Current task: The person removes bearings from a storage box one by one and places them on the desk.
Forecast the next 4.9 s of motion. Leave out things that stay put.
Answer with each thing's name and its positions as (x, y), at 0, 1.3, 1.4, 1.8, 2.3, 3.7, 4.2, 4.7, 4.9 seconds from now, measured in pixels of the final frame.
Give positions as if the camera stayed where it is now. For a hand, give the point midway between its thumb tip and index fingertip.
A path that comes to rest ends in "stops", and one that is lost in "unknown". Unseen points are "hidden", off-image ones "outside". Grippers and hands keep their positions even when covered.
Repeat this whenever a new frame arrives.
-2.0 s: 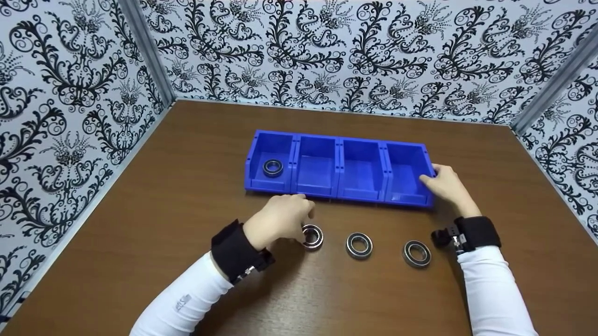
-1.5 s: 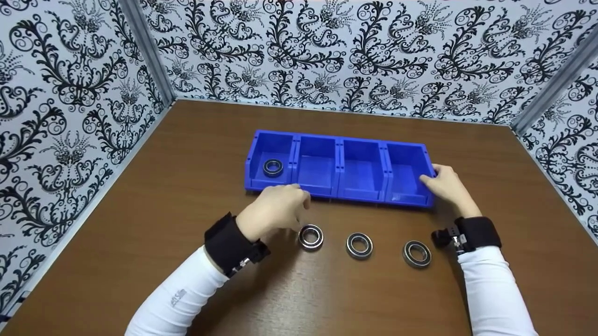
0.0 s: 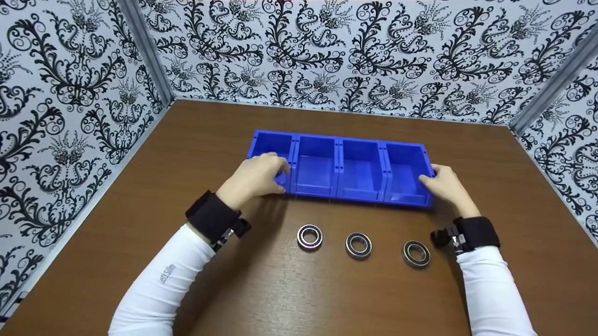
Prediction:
left hand: (286, 185) (280, 170) (279, 170) (280, 169) (280, 167) (278, 171) stops

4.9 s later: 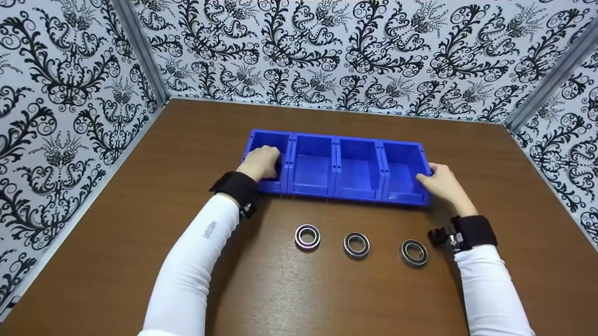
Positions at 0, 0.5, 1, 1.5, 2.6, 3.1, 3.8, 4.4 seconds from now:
metal ball bearing with black seal: (276, 166) (275, 165) (274, 164) (274, 163) (273, 160) (273, 158) (273, 153) (273, 150)
left hand: (275, 172) (275, 172) (276, 171) (276, 170) (276, 166) (276, 165) (276, 160) (276, 157)

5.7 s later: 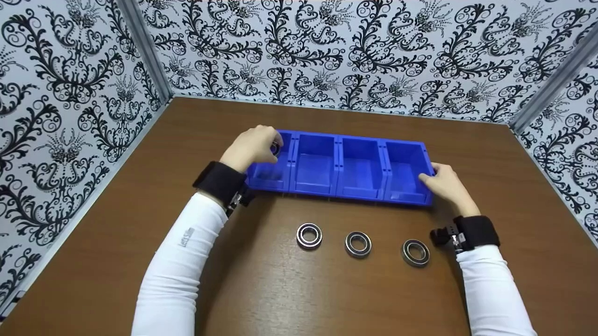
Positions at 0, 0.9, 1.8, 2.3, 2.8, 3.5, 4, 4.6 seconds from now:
metal ball bearing with black seal: (274, 148) (272, 152) (271, 157) (271, 161) (270, 164) (268, 169) (266, 175) (263, 183)
left hand: (279, 155) (276, 158) (276, 166) (276, 169) (275, 172) (273, 177) (270, 183) (268, 190)

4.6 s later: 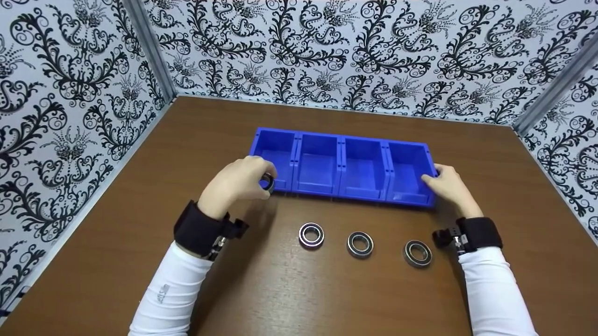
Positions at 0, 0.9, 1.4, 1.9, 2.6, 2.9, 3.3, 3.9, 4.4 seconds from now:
metal ball bearing with black seal: (266, 182) (266, 194) (264, 200) (264, 208) (263, 216) (263, 218) (262, 223) stops
left hand: (271, 189) (271, 201) (268, 210) (267, 218) (266, 225) (265, 228) (264, 232) stops

